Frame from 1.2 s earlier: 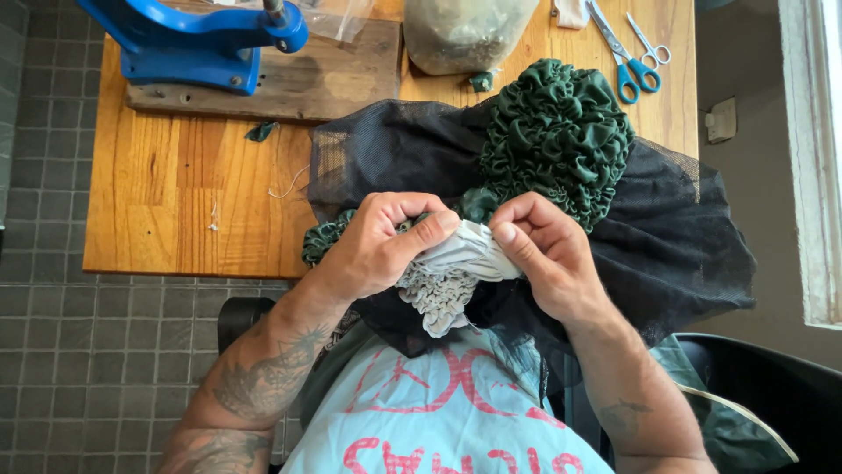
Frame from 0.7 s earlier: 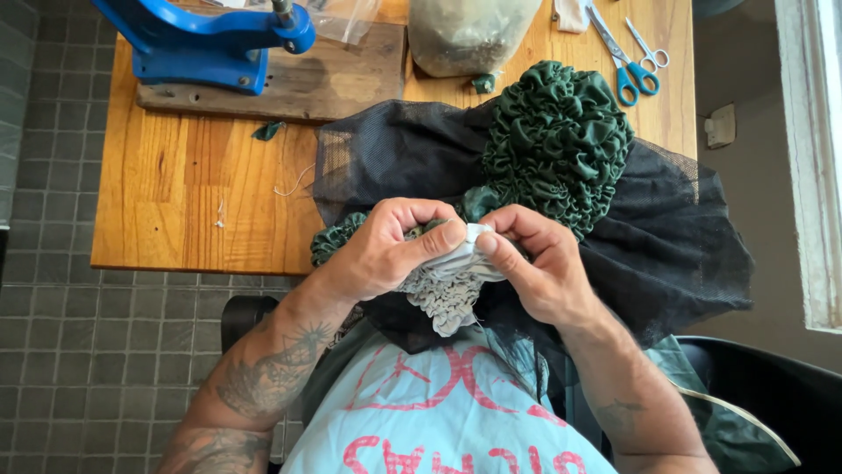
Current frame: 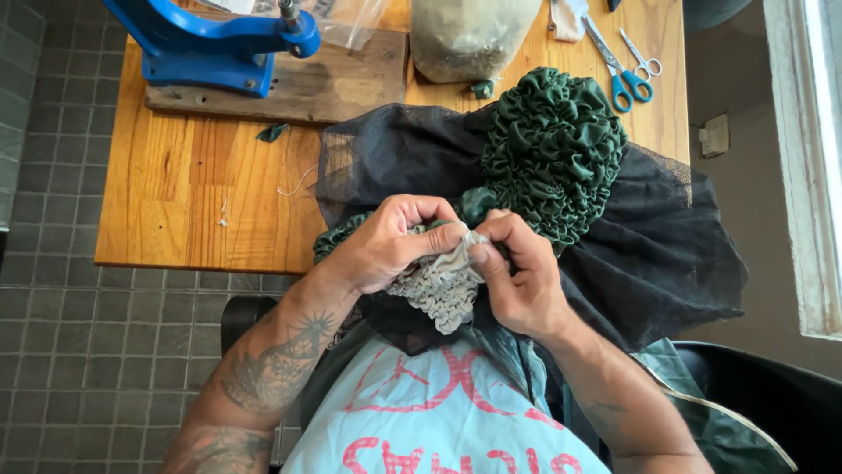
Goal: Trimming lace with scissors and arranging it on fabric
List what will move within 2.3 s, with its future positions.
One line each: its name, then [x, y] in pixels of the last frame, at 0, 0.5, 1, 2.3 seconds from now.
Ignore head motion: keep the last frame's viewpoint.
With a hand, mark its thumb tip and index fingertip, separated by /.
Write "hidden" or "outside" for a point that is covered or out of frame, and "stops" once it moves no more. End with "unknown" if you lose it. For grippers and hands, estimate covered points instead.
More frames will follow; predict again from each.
left hand: [467, 231]/[461, 245] [463, 236]/[455, 253] [459, 224]/[459, 235] [456, 221]/[449, 223]
right hand: [474, 241]/[471, 245] [471, 233]/[466, 239] [472, 219]/[462, 232] [461, 235]/[467, 238]

